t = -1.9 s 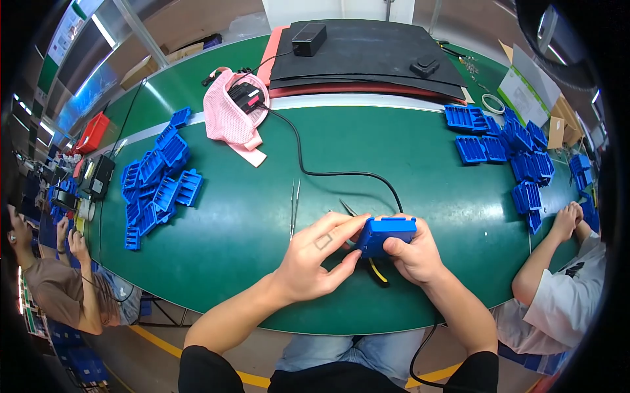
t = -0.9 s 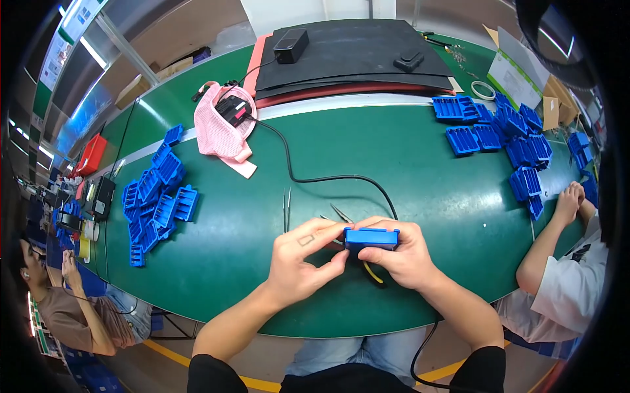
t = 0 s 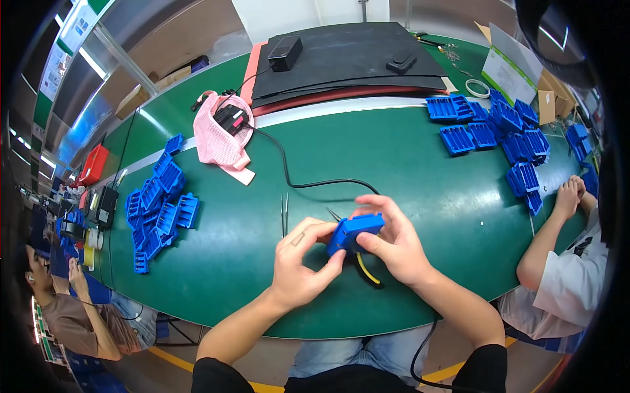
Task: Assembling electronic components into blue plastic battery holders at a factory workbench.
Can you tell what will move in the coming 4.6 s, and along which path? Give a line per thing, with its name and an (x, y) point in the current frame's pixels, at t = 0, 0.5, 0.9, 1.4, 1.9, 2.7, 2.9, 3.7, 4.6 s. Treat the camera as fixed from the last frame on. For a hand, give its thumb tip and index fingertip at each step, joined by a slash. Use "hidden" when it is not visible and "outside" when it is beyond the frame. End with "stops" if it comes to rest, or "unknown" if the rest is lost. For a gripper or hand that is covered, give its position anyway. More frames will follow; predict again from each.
blue plastic battery holder: (354, 233) (342, 249) (347, 252) (350, 257) (352, 239) (358, 235) (357, 236) (352, 245) (350, 256)
left hand: (343, 257)/(340, 228) (342, 253)/(346, 226) (346, 261)/(353, 230) (348, 264)/(356, 234) (345, 254)/(348, 226) (336, 255)/(339, 237) (336, 252)/(337, 229) (335, 246)/(343, 232) (331, 260)/(347, 241)
right hand: (358, 240)/(357, 203) (346, 260)/(340, 219) (349, 259)/(341, 229) (353, 264)/(342, 233) (356, 251)/(354, 221) (358, 246)/(361, 230) (356, 249)/(364, 234) (348, 259)/(355, 248) (342, 269)/(354, 257)

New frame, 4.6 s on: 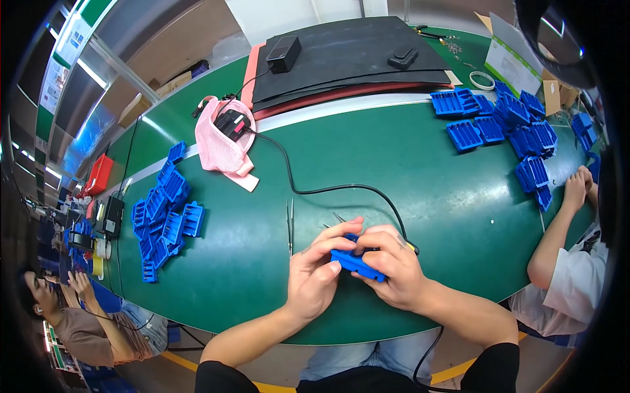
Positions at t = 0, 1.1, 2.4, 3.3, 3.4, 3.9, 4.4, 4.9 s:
blue plastic battery holder: (357, 263) (354, 254) (371, 252) (366, 254) (369, 246) (374, 250) (368, 257) (373, 277)
yellow and black needle-nose pliers: (369, 266) (369, 266) (369, 266) (359, 236) (369, 247) (362, 240) stops
left hand: (338, 267)/(354, 248) (351, 261)/(352, 241) (348, 257)/(350, 237) (349, 270)/(350, 254) (351, 266)/(351, 242) (345, 261)/(350, 238) (340, 266)/(348, 248) (347, 287)/(353, 275)
right hand: (350, 276)/(362, 264) (362, 264)/(351, 233) (361, 260)/(360, 240) (367, 265)/(361, 251) (367, 260)/(363, 243) (363, 259)/(364, 239) (363, 268)/(360, 251) (377, 286)/(368, 275)

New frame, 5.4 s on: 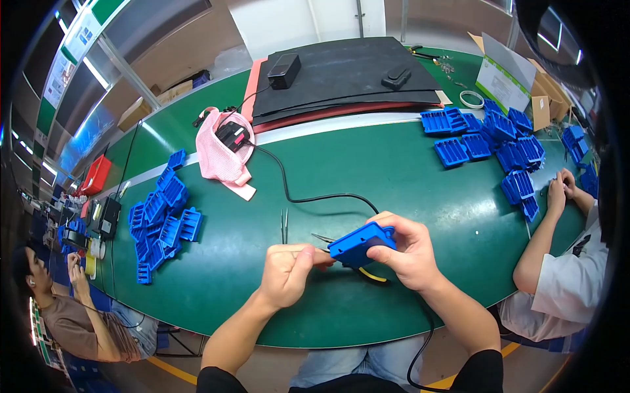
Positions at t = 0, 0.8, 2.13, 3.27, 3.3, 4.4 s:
blue plastic battery holder: (361, 245) (353, 249) (349, 261) (350, 258) (349, 258) (346, 266)
left hand: (311, 248)/(331, 257) (330, 255)/(334, 232) (336, 264)/(340, 232) (347, 272)/(336, 222) (348, 273)/(336, 223) (355, 281)/(340, 228)
right hand: (367, 257)/(367, 234) (353, 262)/(358, 244) (348, 267)/(331, 239) (345, 269)/(336, 230) (344, 270)/(336, 230) (345, 272)/(334, 235)

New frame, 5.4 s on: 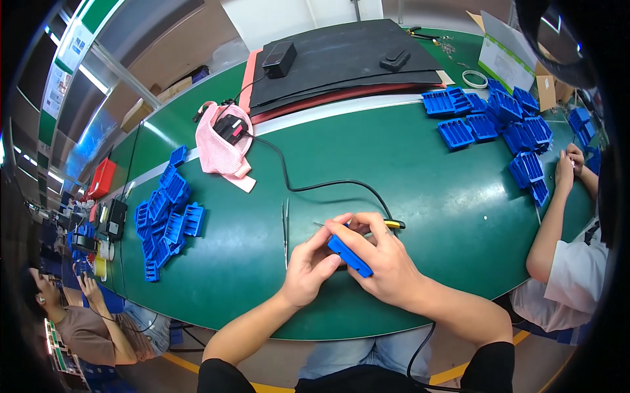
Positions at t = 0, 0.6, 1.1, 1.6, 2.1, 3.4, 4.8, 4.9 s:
blue plastic battery holder: (349, 256) (346, 234) (341, 226) (342, 224) (343, 229) (312, 226) (317, 226) (311, 229)
left hand: (339, 257)/(344, 216) (337, 259)/(324, 201) (333, 256)/(314, 197) (336, 253)/(314, 198) (337, 258)/(318, 212) (321, 259)/(296, 205) (331, 243)/(319, 184) (323, 245)/(319, 186)
right hand: (356, 263)/(333, 226) (350, 264)/(353, 199) (350, 258)/(356, 197) (352, 251)/(359, 196) (354, 253)/(353, 206) (363, 266)/(359, 209) (340, 267)/(335, 232) (342, 257)/(338, 224)

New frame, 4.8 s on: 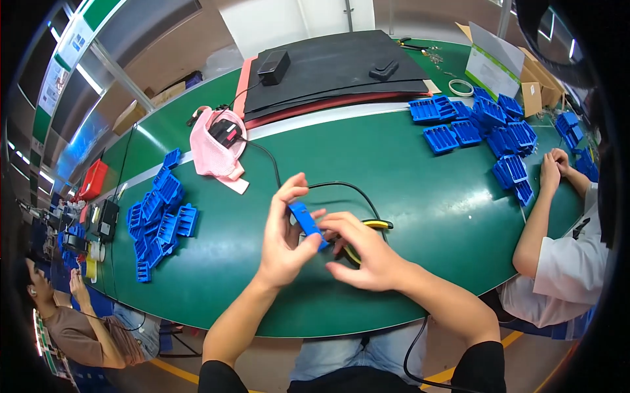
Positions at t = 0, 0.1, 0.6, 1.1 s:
blue plastic battery holder: (308, 225) (303, 227) (333, 226) (332, 219)
left hand: (322, 240)/(310, 185) (314, 242)/(310, 186) (333, 242)/(328, 190) (337, 237)/(311, 188)
right hand: (330, 265)/(325, 231) (332, 255)/(327, 223) (347, 223)/(336, 203) (345, 231)/(343, 212)

